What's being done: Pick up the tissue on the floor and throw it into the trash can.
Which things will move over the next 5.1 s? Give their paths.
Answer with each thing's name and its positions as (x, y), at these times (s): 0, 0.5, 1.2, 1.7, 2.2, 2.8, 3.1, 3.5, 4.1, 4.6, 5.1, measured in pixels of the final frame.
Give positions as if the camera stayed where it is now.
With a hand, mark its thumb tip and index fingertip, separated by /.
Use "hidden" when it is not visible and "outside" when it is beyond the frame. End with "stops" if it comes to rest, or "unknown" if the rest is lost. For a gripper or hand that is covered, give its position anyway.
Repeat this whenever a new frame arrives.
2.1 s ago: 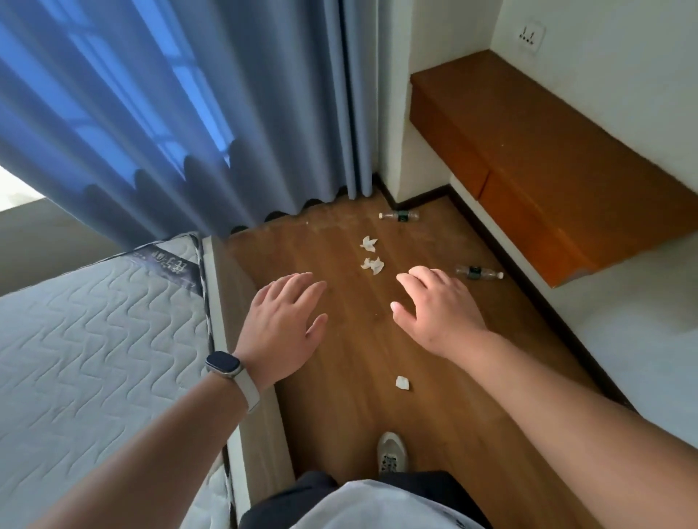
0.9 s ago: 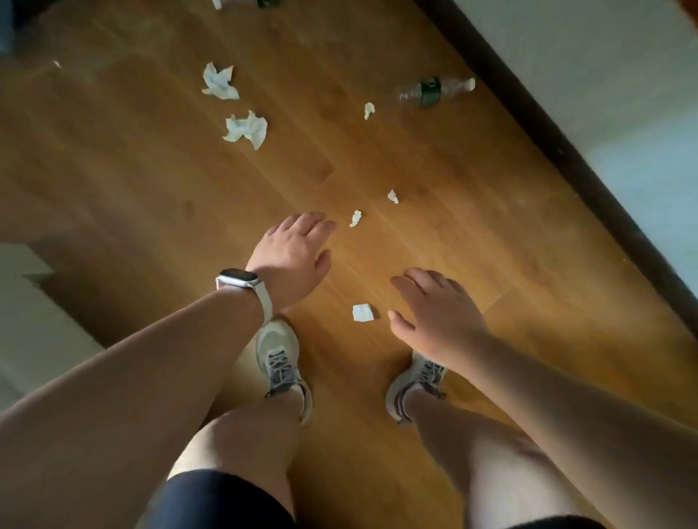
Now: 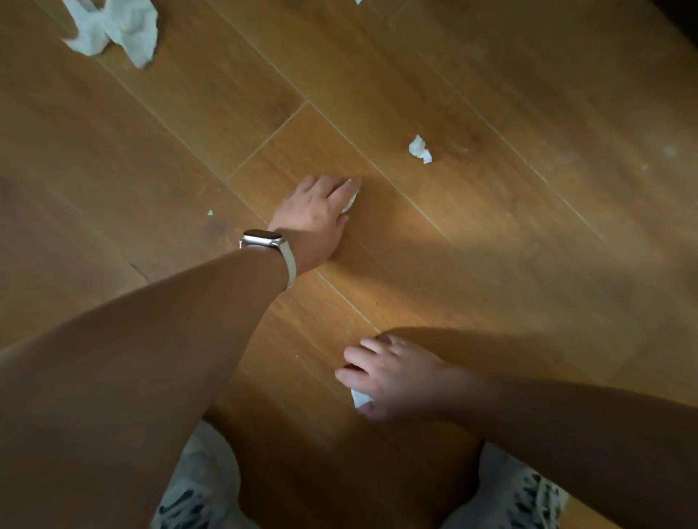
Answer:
folded white tissue: (361, 398) (362, 336) outside hidden hidden hidden hidden hidden hidden hidden hidden
right hand: (366, 409)/(351, 377) (374, 340)/(368, 335) unknown

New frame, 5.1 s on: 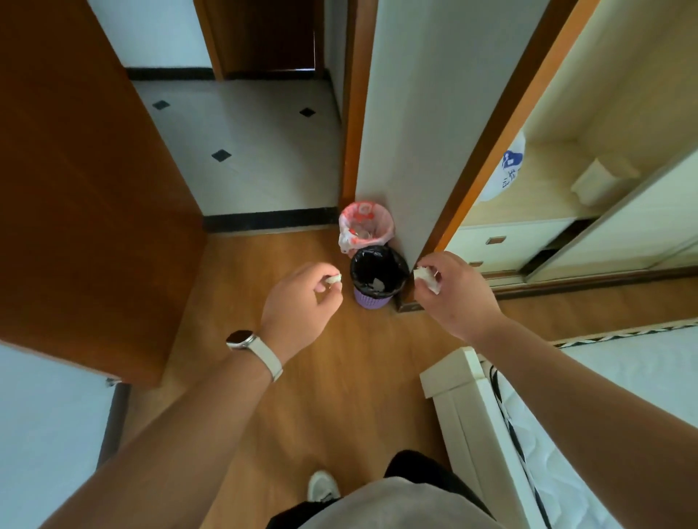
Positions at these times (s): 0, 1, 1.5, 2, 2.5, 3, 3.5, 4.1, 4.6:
folded white tissue: (425, 278) (423, 204) (397, 229) (373, 232) (373, 232) hidden hidden hidden hidden
small twisted tissue scrap: (333, 279) (382, 190) (377, 213) (368, 225) (368, 225) hidden hidden hidden hidden
left hand: (336, 286)/(338, 279) (380, 197)/(384, 190) (375, 217)/(378, 214) (366, 244)/(369, 240) (366, 207)/(372, 200) (397, 173)/(408, 170) (468, 220)/(489, 217) outside outside
right hand: (416, 283)/(418, 264) (418, 203)/(419, 197) (394, 228)/(397, 225) (381, 253)/(386, 250) (388, 217)/(397, 217) (417, 186)/(433, 189) (487, 239)/(514, 245) outside outside

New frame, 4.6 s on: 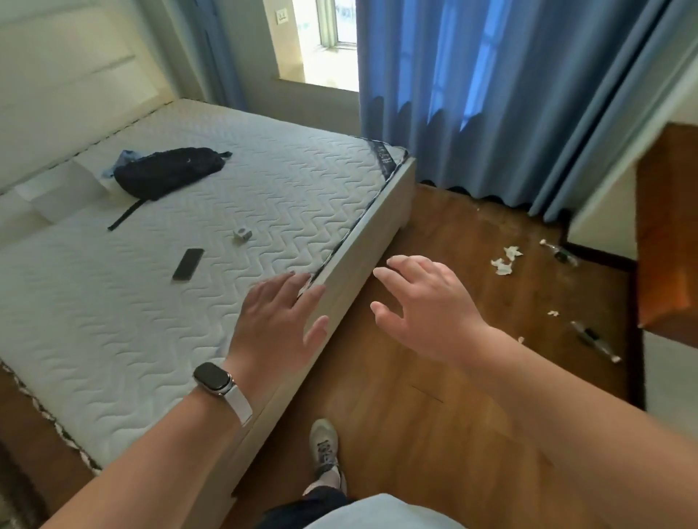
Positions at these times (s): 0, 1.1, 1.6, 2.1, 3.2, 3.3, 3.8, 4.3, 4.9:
large crumpled white tissue: (502, 266) (502, 266) (502, 266) (502, 266) (502, 266) (502, 266) (502, 266) (502, 269) (527, 275)
small tissue wad: (521, 339) (521, 339) (521, 339) (521, 339) (521, 339) (521, 339) (521, 339) (524, 339) (535, 309)
left hand: (320, 318)/(313, 290) (423, 167)/(431, 156) (491, 137)/(497, 128) (549, 119)/(556, 114) (543, 192)/(553, 191) (535, 212)/(545, 211) (506, 271)/(515, 268) (501, 274)/(506, 274) (524, 273)/(529, 275)
right hand: (378, 304)/(384, 276) (451, 173)/(468, 161) (518, 146)/(530, 141) (580, 136)/(593, 135) (575, 211)/(587, 218) (564, 234)/(576, 240) (531, 320)/(540, 325) (522, 337)/(527, 339) (534, 310)/(534, 311)

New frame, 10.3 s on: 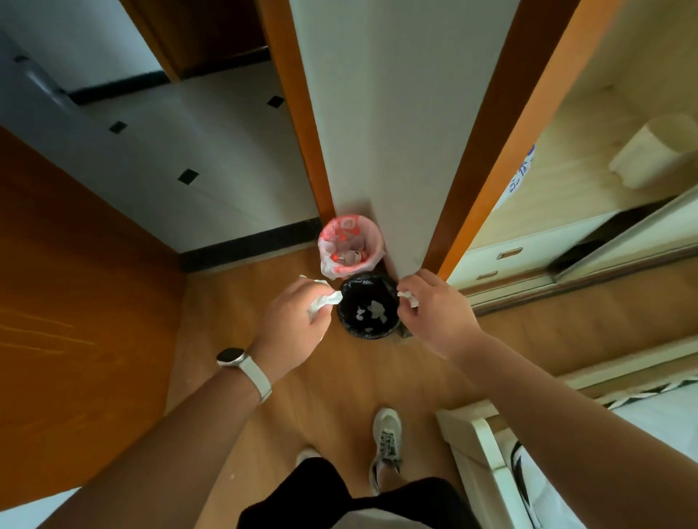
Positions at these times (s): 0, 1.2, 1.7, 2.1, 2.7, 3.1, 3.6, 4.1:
large crumpled white tissue: (325, 300) (346, 278) (346, 278) hidden hidden hidden hidden hidden
small tissue wad: (408, 297) (367, 300) hidden hidden hidden hidden hidden hidden
left hand: (326, 305)/(331, 293) (350, 309)/(357, 297) (337, 278)/(347, 264) (346, 272)/(363, 256) (469, 460)/(518, 446) outside unknown
right hand: (399, 299)/(398, 289) (371, 306)/(377, 300) (364, 288)/(378, 282) (374, 283)/(394, 280) outside outside unknown

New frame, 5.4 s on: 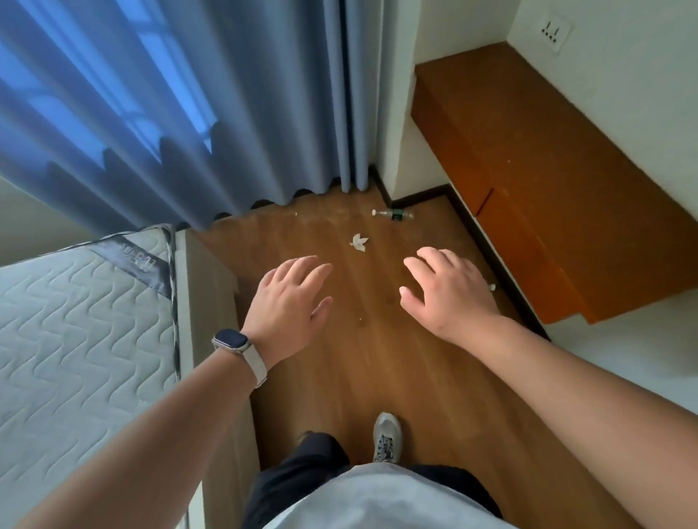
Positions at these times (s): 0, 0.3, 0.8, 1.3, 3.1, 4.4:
large pointed crumpled tissue: (359, 242) (359, 242) (359, 242) (359, 242) (375, 240) (387, 108)
small torn tissue scrap: (428, 280) (428, 280) (428, 280) (428, 280) (419, 267) (439, 111)
left hand: (327, 299)/(324, 266) (324, 232)/(325, 206) (302, 156)/(311, 141) (344, 169)/(354, 158) (372, 242)/(373, 237) (381, 110)/(388, 98)
right hand: (404, 288)/(411, 264) (391, 233)/(400, 215) (348, 162)/(363, 156) (382, 193)/(392, 191) (418, 264)/(417, 264) (433, 108)/(433, 104)

